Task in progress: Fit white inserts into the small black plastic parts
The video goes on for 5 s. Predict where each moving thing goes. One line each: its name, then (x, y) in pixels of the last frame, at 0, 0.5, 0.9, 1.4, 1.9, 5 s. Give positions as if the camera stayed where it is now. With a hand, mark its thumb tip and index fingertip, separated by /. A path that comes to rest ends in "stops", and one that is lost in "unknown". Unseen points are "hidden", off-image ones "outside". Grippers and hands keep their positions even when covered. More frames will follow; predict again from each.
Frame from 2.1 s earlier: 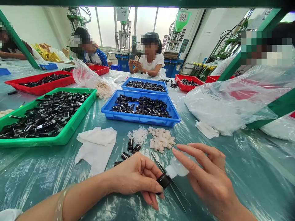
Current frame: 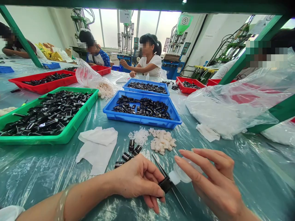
small translucent squeeze bottle: (182, 173) (182, 172) (181, 171) (183, 173) (183, 174) (202, 146)
small black plastic part: (165, 185) (166, 186) (167, 186) (166, 186) (166, 186) (152, 153)
left hand: (169, 196)/(170, 194) (171, 195)/(170, 195) (171, 195)/(169, 194) (169, 195)/(170, 192) (168, 196)/(170, 193) (158, 159)/(156, 154)
right hand: (192, 164)/(176, 160) (195, 164)/(176, 159) (195, 162)/(175, 157) (195, 161)/(176, 160) (196, 161)/(179, 161) (180, 160)/(180, 167)

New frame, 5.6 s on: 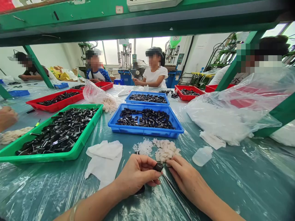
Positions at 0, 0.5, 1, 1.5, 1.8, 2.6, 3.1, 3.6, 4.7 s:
small black plastic part: (158, 167) (161, 174) (164, 180) (164, 180) (163, 183) (149, 158) (159, 173) (163, 182) (161, 183)
small off-white insert: hidden (169, 169) (168, 176) hidden hidden hidden hidden hidden hidden
small translucent white insert: hidden hidden hidden hidden hidden hidden (168, 165) (167, 181) (166, 182)
left hand: (166, 173)/(162, 170) (169, 180)/(166, 179) (170, 189)/(168, 186) (172, 189)/(167, 188) (169, 192)/(166, 192) (148, 147)/(154, 159) (165, 179)/(162, 177) (168, 189)/(166, 186) (165, 191)/(167, 189)
right hand: (171, 165)/(166, 168) (174, 170)/(172, 175) (172, 182)/(163, 177) (169, 183)/(166, 188) (168, 184)/(163, 189) (148, 156)/(150, 155) (168, 163)/(171, 173) (170, 178)/(172, 186) (166, 180)/(164, 179)

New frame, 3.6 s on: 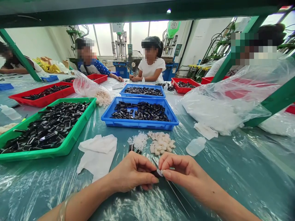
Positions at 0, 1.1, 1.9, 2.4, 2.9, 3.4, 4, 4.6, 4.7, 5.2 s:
small black plastic part: (156, 174) (154, 174) (155, 174) (155, 180) (100, 114) hidden hidden hidden hidden hidden
small black plastic part: (131, 148) (131, 148) (131, 148) (131, 148) (131, 148) (131, 148) (131, 148) (130, 147) (130, 147) (154, 166)
small translucent white insert: (159, 173) (158, 173) (160, 173) (159, 178) hidden hidden hidden hidden hidden hidden
left hand: (161, 180)/(159, 177) (158, 182)/(160, 180) (159, 181)/(159, 180) (159, 188)/(160, 185) (104, 117)/(105, 118) unknown
right hand: (162, 170)/(165, 177) (159, 172)/(157, 171) (161, 167)/(158, 175) (158, 175)/(158, 176) (158, 162)/(154, 163) (159, 163)/(155, 163) (164, 155)/(163, 152) (162, 160)/(160, 157) (162, 160)/(159, 157) (159, 176)/(153, 153)

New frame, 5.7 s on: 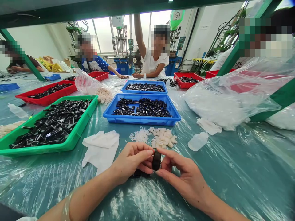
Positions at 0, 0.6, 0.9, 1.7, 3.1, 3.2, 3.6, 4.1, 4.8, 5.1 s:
small translucent squeeze bottle: (198, 141) (198, 141) (198, 142) (172, 149) (171, 157) (171, 157) (172, 159) (173, 160) stops
small black plastic part: (156, 160) (152, 158) (154, 160) (158, 166) (160, 172) (160, 172) (160, 173) (161, 175) stops
left hand: (156, 150)/(155, 155) (156, 155)/(153, 155) (160, 163)/(155, 157) (162, 173)/(160, 166) (162, 179)/(162, 173) (162, 180)/(162, 173) (161, 182)/(162, 174) (162, 184)/(163, 175) (163, 184)/(164, 178) (164, 185)/(164, 179)
right hand: (160, 168)/(155, 150) (194, 141)/(213, 121) (190, 143)/(193, 134) (185, 147)/(165, 139) (182, 149)/(165, 149) (182, 149)/(166, 150) (181, 150)/(166, 151) (182, 151)/(167, 152) (179, 156)/(167, 154) (180, 159)/(167, 155)

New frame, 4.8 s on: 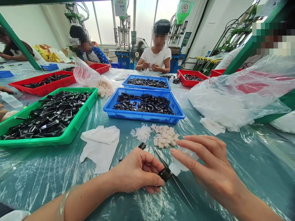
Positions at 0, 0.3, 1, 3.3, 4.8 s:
small black plastic part: (165, 174) (165, 176) (166, 176) (139, 131) (165, 173)
left hand: (168, 185)/(168, 178) (169, 186)/(169, 179) (170, 186)/(169, 179) (144, 136)/(140, 132) (170, 182)/(163, 172)

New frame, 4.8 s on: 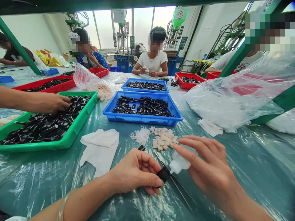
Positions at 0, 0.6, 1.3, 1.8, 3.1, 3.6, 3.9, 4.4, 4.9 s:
small translucent squeeze bottle: (182, 160) (194, 138) stops
small black plastic part: (163, 175) (155, 159) (157, 161) (159, 165) (160, 170) (160, 170) (159, 170) (143, 145) (146, 149)
small off-white insert: hidden hidden hidden (167, 160) (163, 164) hidden hidden hidden hidden
left hand: (168, 183)/(162, 175) (161, 163)/(155, 157) (161, 161)/(160, 159) (164, 168)/(164, 165) (164, 177)/(168, 172) (163, 177)/(168, 174) (162, 177)/(167, 175) (148, 144)/(148, 144) (145, 140)/(151, 147)
right hand: (192, 153)/(174, 149) (185, 139)/(193, 128) (168, 146)/(165, 149) (168, 160)/(169, 160) (165, 167)/(159, 164) (165, 171)/(156, 167) (164, 171)/(157, 171) (159, 147)/(152, 148) (144, 142)/(147, 139)

